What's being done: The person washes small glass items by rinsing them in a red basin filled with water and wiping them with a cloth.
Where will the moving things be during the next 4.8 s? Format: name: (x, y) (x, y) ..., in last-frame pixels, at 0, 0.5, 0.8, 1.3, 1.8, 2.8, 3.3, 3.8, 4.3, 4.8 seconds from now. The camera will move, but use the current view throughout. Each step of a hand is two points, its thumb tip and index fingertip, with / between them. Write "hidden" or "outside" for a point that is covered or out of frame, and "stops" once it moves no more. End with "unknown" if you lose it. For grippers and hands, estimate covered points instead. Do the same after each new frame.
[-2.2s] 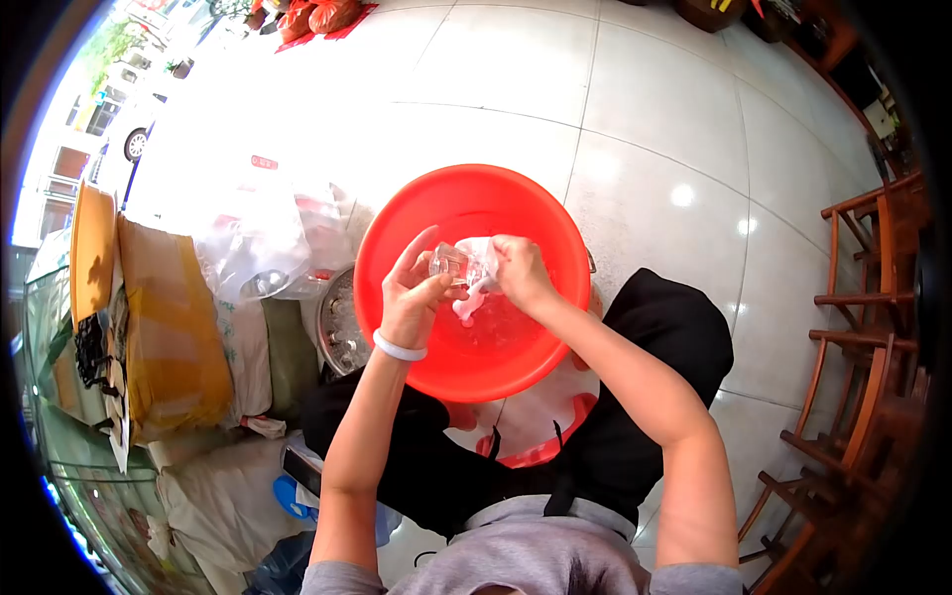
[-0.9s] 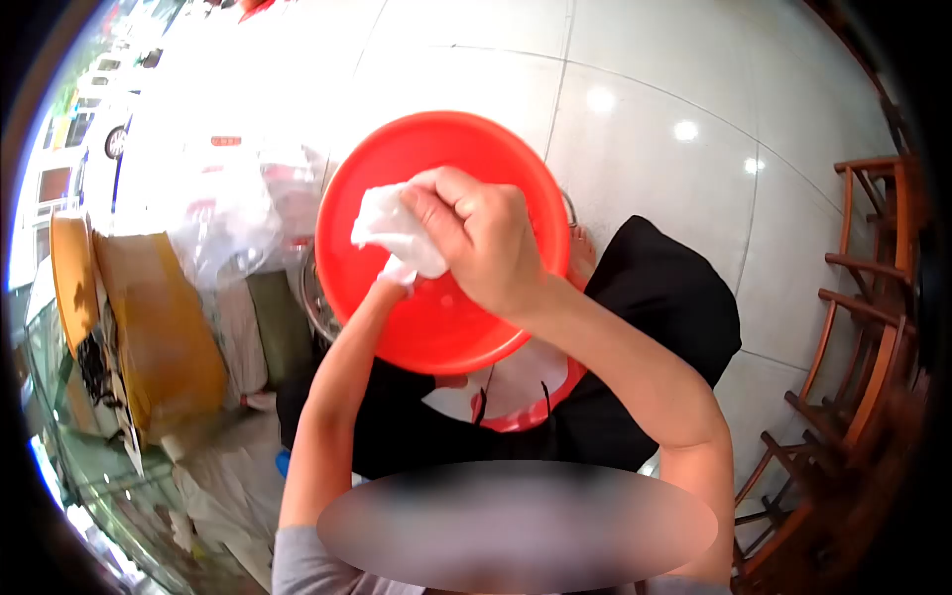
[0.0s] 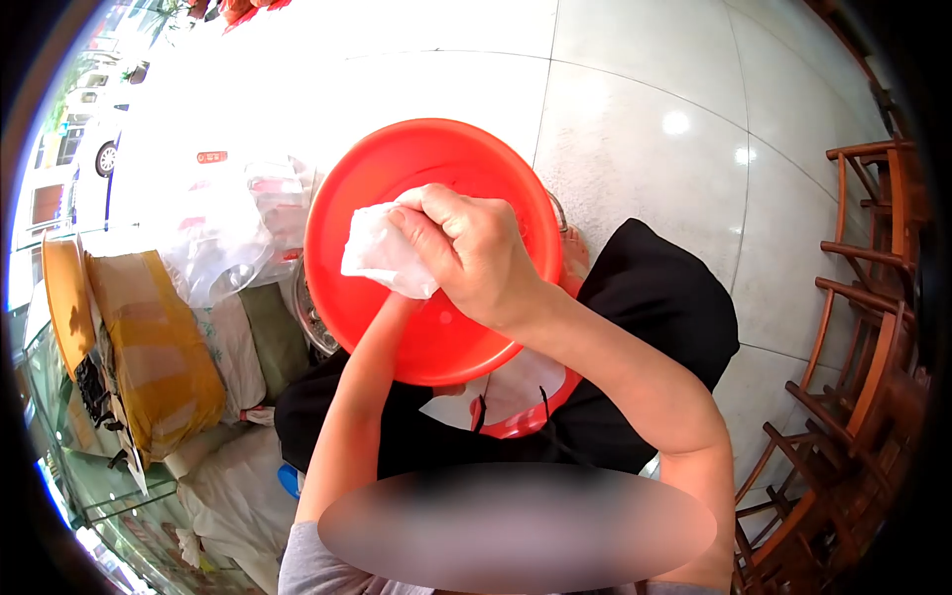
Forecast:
white cloth: (387, 250) (400, 237) (389, 246) (370, 242) (375, 242) (390, 241) (386, 217) (380, 219) (372, 229) (357, 234)
small clear glass cup: hidden hidden hidden hidden hidden (380, 272) (429, 283) (424, 265) (424, 269) (416, 273)
left hand: (458, 239)/(453, 219) (467, 256)/(463, 236) (433, 248)/(432, 226) (430, 262)/(427, 242) (428, 302)/(423, 287) (402, 280)/(370, 250) (425, 292)/(421, 259) (434, 276)/(422, 252) (428, 280)/(426, 263) (407, 289)/(408, 270)
right hand: (403, 219)/(403, 214) (418, 204)/(417, 200) (407, 208)/(407, 208) (388, 204)/(388, 203) (377, 208)/(381, 208) (395, 225)/(397, 233) (410, 186)/(413, 191) (412, 183)/(410, 187) (400, 194)/(408, 212) (382, 200)/(386, 207)

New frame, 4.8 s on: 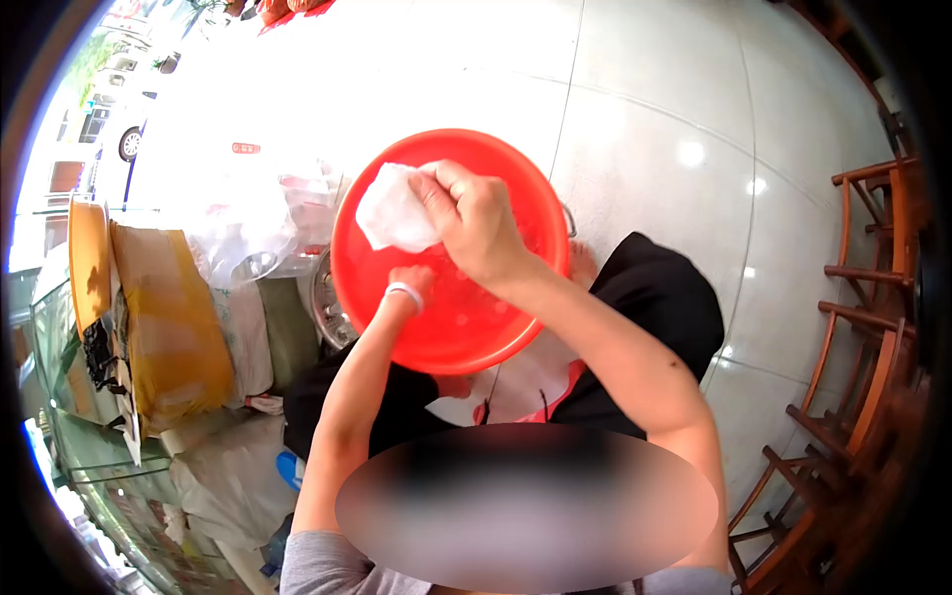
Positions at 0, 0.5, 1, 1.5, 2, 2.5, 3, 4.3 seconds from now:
white cloth: (396, 208) (392, 222) (376, 214) (386, 238) (382, 237) (391, 230) (425, 217) (419, 225)
small clear glass cup: (435, 267) (428, 270) (405, 270) (327, 313) (356, 306) hidden hidden hidden
left hand: (423, 288)/(425, 270) (425, 261)/(417, 229) (404, 265)/(395, 250) (337, 316)/(320, 314) (358, 304)/(354, 302) (432, 254)/(434, 245) (490, 224)/(479, 215) (480, 240)/(454, 204)
right hand: (420, 181)/(421, 189) (416, 188)/(422, 201) (393, 188)/(394, 192) (391, 210)/(394, 213) (387, 212)/(389, 212) (406, 199)/(406, 199) (449, 186)/(450, 188) (441, 192)/(440, 189)

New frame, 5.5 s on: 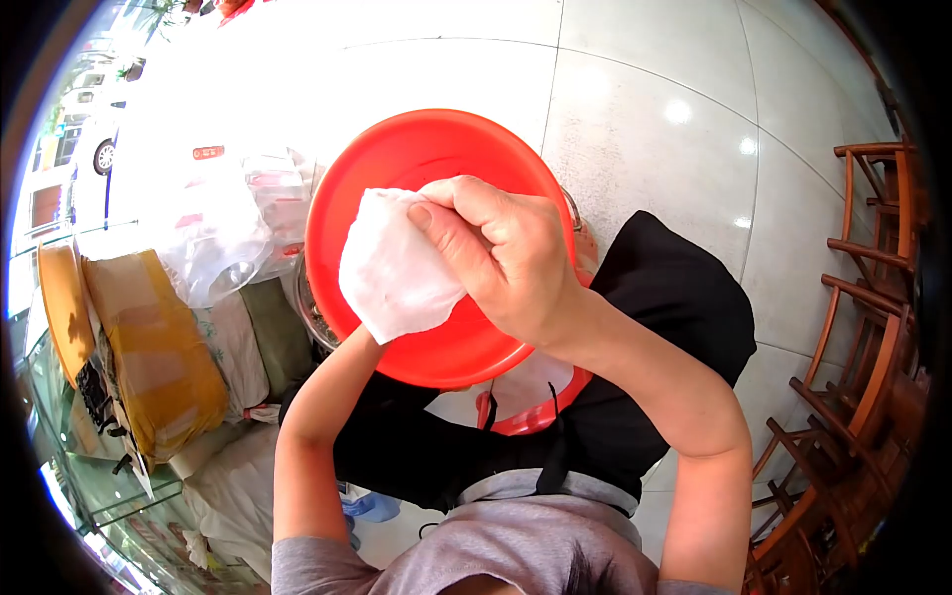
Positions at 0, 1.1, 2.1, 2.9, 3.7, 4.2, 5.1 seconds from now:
white cloth: (397, 265) (408, 258) (413, 251) (383, 239) (346, 271) (360, 244) (477, 195)
small clear glass cup: hidden hidden hidden (444, 278) (310, 311) hidden hidden
left hand: (452, 242)/(442, 233) (460, 238)/(496, 247) (491, 248)/(469, 207) (442, 291)/(436, 280) (307, 307)/(310, 297) (266, 316)/(266, 299) (355, 348)/(351, 324)
right hand: (423, 217)/(421, 215) (440, 207)/(437, 205) (445, 200)/(442, 194) (398, 198)/(399, 196) (329, 241)/(338, 245) (341, 221)/(348, 216) (446, 182)/(455, 175)

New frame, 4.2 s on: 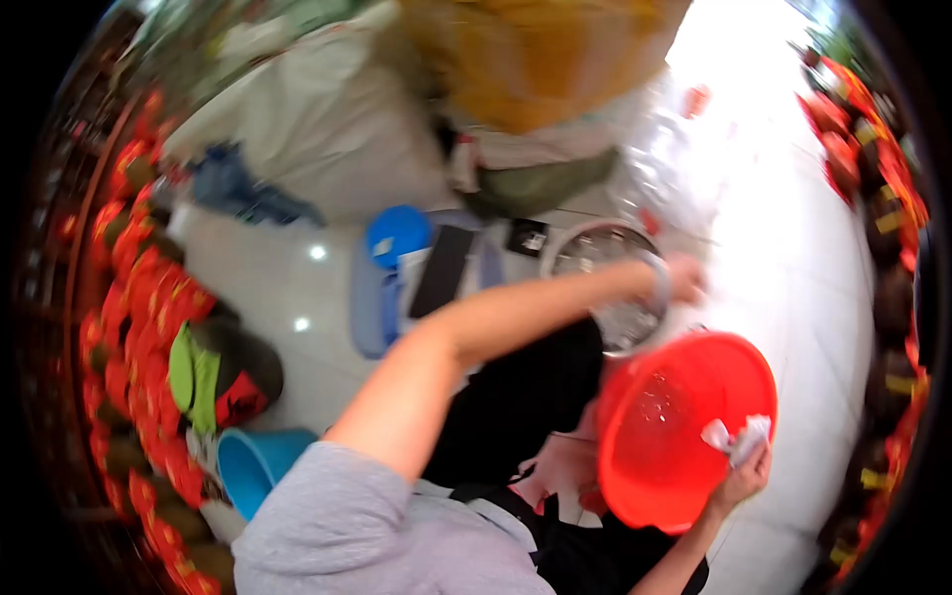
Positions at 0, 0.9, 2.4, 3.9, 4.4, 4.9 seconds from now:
white cloth: (741, 439) (717, 460) (777, 498) (781, 496) (783, 510) (783, 502)
left hand: (693, 309)/(697, 298) (687, 444)/(699, 435) (696, 441)/(688, 438) (656, 429)/(656, 429) (660, 439)/(658, 439) (680, 453)/(676, 454)
right hand: (763, 443)/(758, 432) (733, 448)/(730, 444) (787, 503)/(783, 497) (788, 497)/(785, 493) (789, 512)/(784, 505) (788, 504)/(788, 496)

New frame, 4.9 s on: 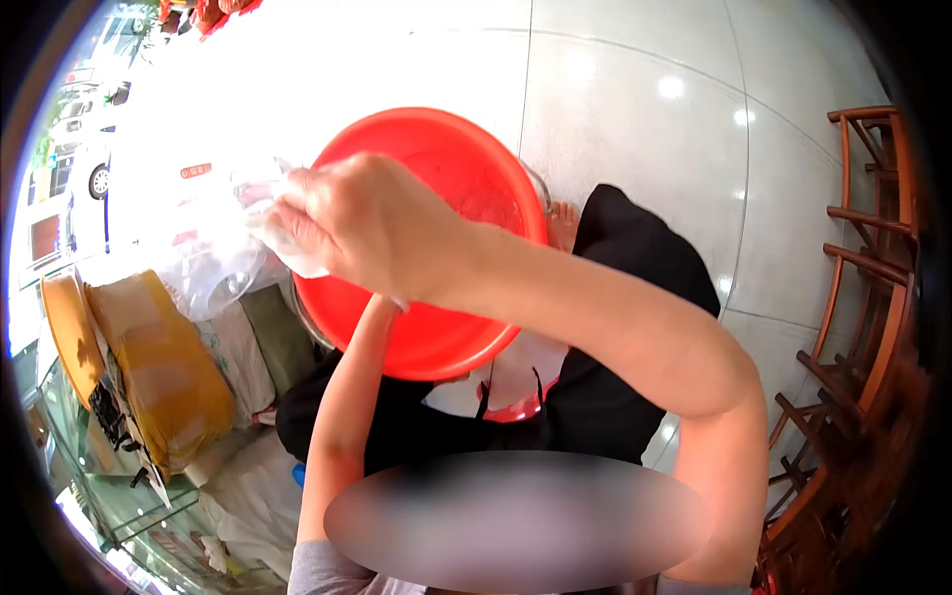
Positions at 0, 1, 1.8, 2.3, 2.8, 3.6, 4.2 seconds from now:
white cloth: (286, 235) (287, 244) (305, 221) (302, 223) (301, 221) (297, 229) (289, 229)
left hand: (444, 247)/(454, 244) (418, 232)/(433, 233) (390, 244)/(423, 247) (424, 229)/(437, 240) (417, 210)/(450, 215) (420, 220)/(456, 228) (373, 204)/(415, 214)
right hand: (287, 214)/(298, 197) (286, 212)/(302, 204) (311, 195)/(321, 195) (305, 204)/(313, 199) (308, 217)/(323, 201) (306, 230)/(329, 214) (301, 234)/(321, 218)

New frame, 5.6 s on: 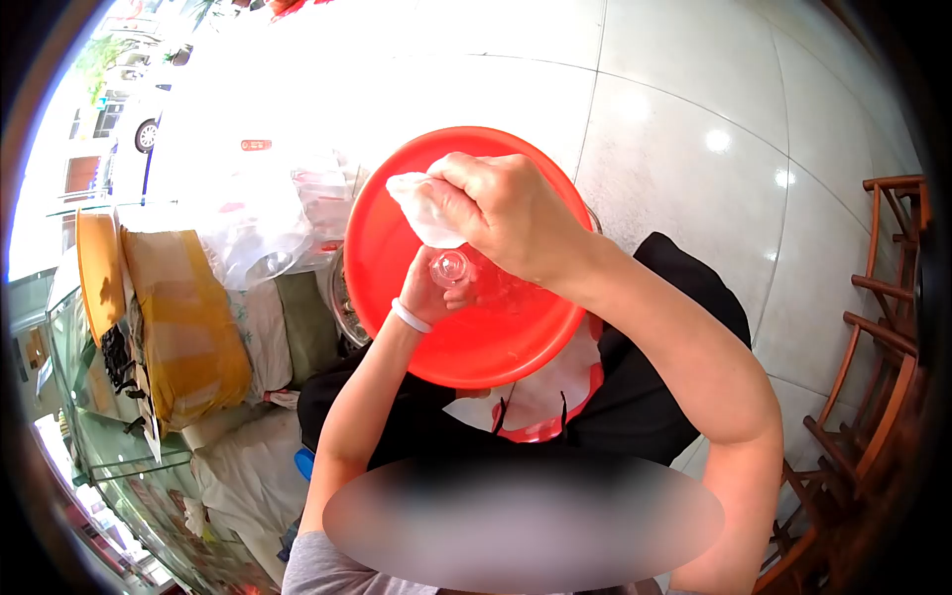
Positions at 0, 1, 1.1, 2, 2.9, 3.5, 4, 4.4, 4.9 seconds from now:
white cloth: (425, 208) (469, 255) (471, 245) (470, 234) (470, 229) (446, 236) (447, 260) (440, 263) (444, 270)
small clear glass cup: (451, 268) (425, 251) (427, 246) (414, 234) (433, 233) (403, 238) (398, 235) (404, 242) (416, 252)
left hand: (432, 240)/(471, 263) (406, 233)/(436, 243) (399, 229)/(434, 242) (383, 222)/(434, 257) (403, 220)/(439, 239) (415, 260)/(396, 207) (406, 250)/(387, 203) (416, 256)/(402, 210) (430, 267)/(418, 225)
right hand: (435, 193)/(443, 193) (456, 236)/(482, 240) (462, 225)/(485, 228) (464, 211)/(491, 222) (467, 206)/(472, 206) (450, 206)/(435, 195) (446, 223)/(435, 215) (441, 222)/(438, 215) (445, 230)/(440, 225)

